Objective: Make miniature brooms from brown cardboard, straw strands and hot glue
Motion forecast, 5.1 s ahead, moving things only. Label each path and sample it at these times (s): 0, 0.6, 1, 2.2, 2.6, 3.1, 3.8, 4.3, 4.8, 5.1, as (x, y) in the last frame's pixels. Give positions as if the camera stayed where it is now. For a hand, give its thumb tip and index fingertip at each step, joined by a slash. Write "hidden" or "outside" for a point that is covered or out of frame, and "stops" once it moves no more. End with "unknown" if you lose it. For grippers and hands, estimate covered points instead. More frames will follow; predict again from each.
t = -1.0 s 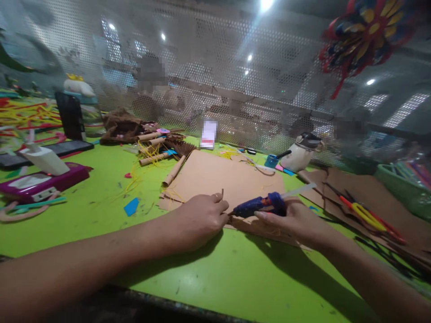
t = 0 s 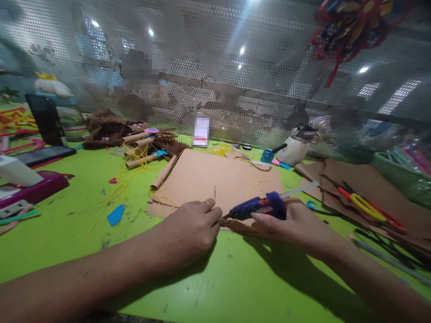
blue hot glue gun: (260, 206) (257, 204) (258, 206) (262, 205) (257, 206) (258, 205) (262, 203) (257, 204) (262, 205) (276, 190)
left hand: (217, 229)/(213, 230) (216, 229)/(212, 232) (218, 228)/(214, 231) (217, 228)/(212, 232) (218, 227)/(215, 229) (218, 226)/(213, 230) (216, 226)/(212, 229) (213, 225)/(212, 230) (212, 222)/(212, 227) (213, 217)/(208, 224)
right hand: (255, 217)/(255, 220) (250, 212)/(262, 226) (252, 215)/(259, 227) (256, 213)/(263, 223) (252, 216)/(254, 221) (254, 215)/(256, 221) (254, 215)/(252, 216) (251, 214)/(251, 219) (256, 215)/(256, 219) (267, 198)/(270, 209)

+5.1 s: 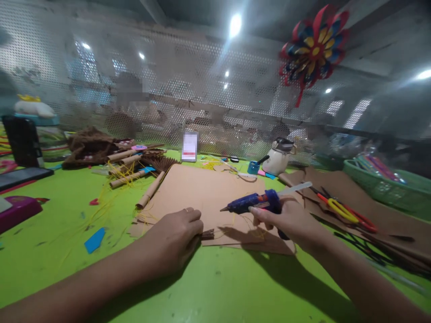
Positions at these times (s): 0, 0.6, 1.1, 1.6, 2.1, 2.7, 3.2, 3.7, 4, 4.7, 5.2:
blue hot glue gun: (258, 201) (310, 168) (290, 171) (271, 186) (272, 189) (281, 196) stops
brown cardboard wrapper piece: (228, 231) (228, 231) (228, 231) (228, 231) (228, 231) (217, 239) (216, 237) (215, 240) (214, 237) (215, 238) (215, 234)
left hand: (201, 233)/(197, 241) (209, 232)/(197, 240) (205, 230)/(195, 236) (203, 229)/(195, 237) (207, 233)/(196, 237) (204, 234)/(197, 239) (207, 234)/(199, 239) (204, 232)/(204, 236) stops
right hand: (251, 209)/(255, 220) (296, 173)/(298, 177) (298, 180)/(293, 169) (279, 191)/(275, 187) (287, 198)/(280, 193) (224, 244)/(229, 246) (223, 247)/(226, 252) (223, 240)/(224, 249) (223, 236)/(224, 240) (225, 240)/(227, 239) (226, 231)/(231, 241)

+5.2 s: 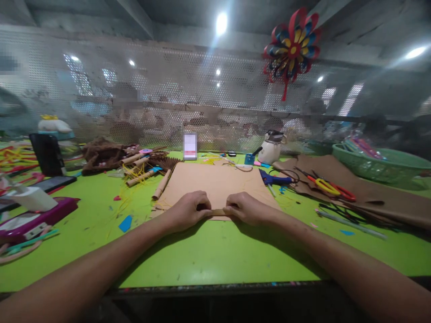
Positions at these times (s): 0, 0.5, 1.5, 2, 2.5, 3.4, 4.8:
brown cardboard wrapper piece: (219, 212) (218, 212) (216, 213) (217, 213) (219, 212) (223, 212) (231, 209)
right hand: (228, 210)/(233, 218) (224, 209)/(233, 216) (219, 210)/(232, 215) (222, 210)/(233, 212) (222, 210)/(232, 213) (233, 213)/(232, 215) (257, 214)/(248, 205)

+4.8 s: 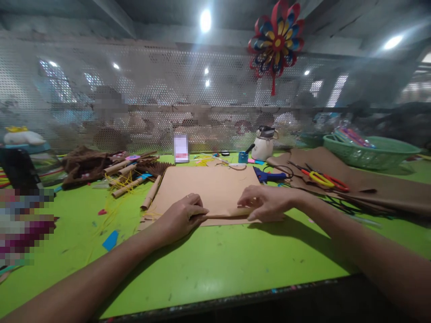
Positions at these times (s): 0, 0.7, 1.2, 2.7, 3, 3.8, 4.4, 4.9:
brown cardboard wrapper piece: (226, 213) (216, 216) (218, 215) (222, 216) (218, 216) (219, 213) stops
right hand: (252, 216)/(243, 206) (226, 213)/(229, 216) (226, 217)/(231, 220) (238, 208)/(234, 208) (229, 216)/(232, 220) (228, 211)/(228, 214) (228, 210)/(222, 211) (228, 208)/(224, 211)

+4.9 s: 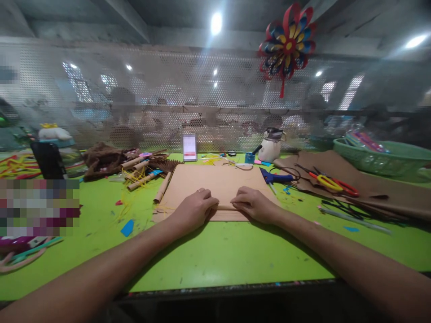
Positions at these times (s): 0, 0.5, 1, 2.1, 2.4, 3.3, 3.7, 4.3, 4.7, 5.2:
left hand: (215, 207)/(213, 211) (217, 206)/(217, 208) (218, 204)/(218, 207) (218, 204)/(218, 206) (217, 204)/(218, 204) (217, 203)/(218, 204) (217, 200)/(216, 206) (216, 200)/(218, 201) (218, 201)/(215, 207) (218, 199)/(216, 204)
right hand: (235, 205)/(231, 208) (245, 207)/(245, 209) (246, 209)/(247, 205) (237, 204)/(242, 209) (240, 204)/(241, 206) (246, 205)/(252, 213) (245, 206)/(251, 211) (245, 205)/(250, 211) (245, 202)/(249, 207) (246, 199)/(241, 199)

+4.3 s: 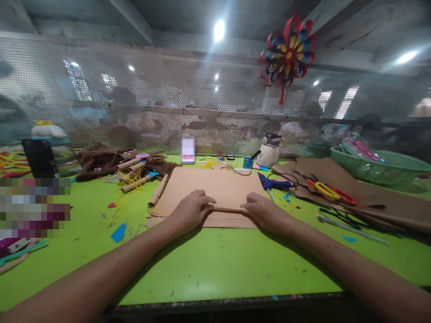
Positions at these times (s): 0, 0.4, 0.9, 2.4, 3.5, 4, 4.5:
brown cardboard wrapper piece: (228, 210) (230, 208) (228, 207) (225, 219) (226, 215) (225, 212) (224, 211)
left hand: (213, 206)/(215, 207) (215, 207)/(212, 213) (215, 204)/(213, 209) (210, 219)/(208, 222) (206, 216)/(204, 223) (207, 208)/(207, 212) (206, 206)/(207, 210)
right hand: (243, 211)/(247, 217) (243, 208)/(247, 214) (244, 206)/(239, 205) (242, 222)/(243, 223) (242, 212)/(244, 216) (242, 209)/(243, 212) (240, 212)/(247, 217)

